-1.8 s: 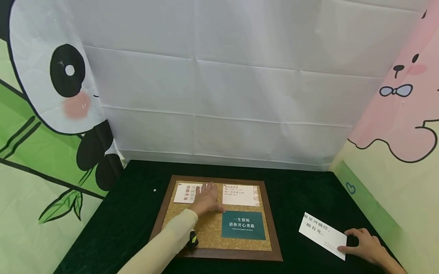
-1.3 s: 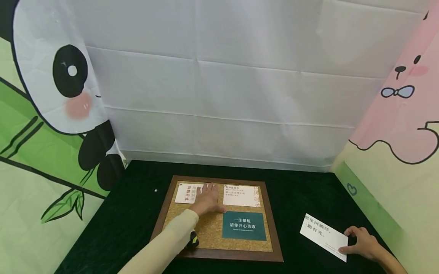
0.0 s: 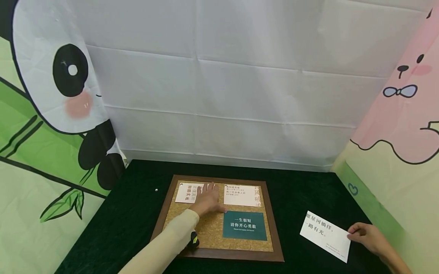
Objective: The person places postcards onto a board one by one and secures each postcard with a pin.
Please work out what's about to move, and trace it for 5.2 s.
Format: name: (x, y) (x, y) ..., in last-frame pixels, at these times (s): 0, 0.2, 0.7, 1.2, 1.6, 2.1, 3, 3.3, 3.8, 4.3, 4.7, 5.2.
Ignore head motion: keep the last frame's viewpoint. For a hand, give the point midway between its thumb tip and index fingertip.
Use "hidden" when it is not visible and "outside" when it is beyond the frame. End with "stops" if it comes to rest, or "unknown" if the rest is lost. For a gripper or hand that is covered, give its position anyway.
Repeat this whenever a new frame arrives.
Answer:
white postcard with dark Chinese text: (326, 236) (325, 233) (324, 223) (313, 215) (299, 205) (274, 197) (219, 207) (202, 216) (194, 222) stops
left hand: (216, 197) (216, 197) (216, 197) (213, 196) (199, 190) (172, 186) (137, 192) (138, 192) (141, 190) (150, 188) (148, 188) (144, 191)
right hand: (339, 233) (340, 230) (342, 222) (329, 212) (314, 201) (288, 190) (233, 196) (216, 202) (208, 208) stops

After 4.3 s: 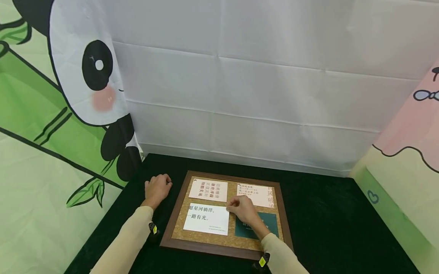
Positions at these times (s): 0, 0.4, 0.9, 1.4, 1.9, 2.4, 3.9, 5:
left hand: (165, 182) (164, 182) (159, 185) (154, 189) (155, 188) (155, 188) (157, 187) (172, 189)
right hand: (221, 207) (221, 207) (221, 207) (221, 207) (221, 208) (219, 209) (219, 218) (218, 218)

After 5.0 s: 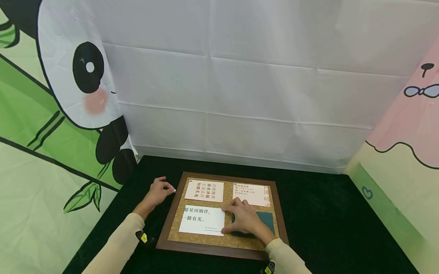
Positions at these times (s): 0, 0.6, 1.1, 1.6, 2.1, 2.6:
small white pushpin: (175, 190) (185, 205) (187, 206) (187, 205) (188, 205) hidden
left hand: (167, 191) (178, 205) stops

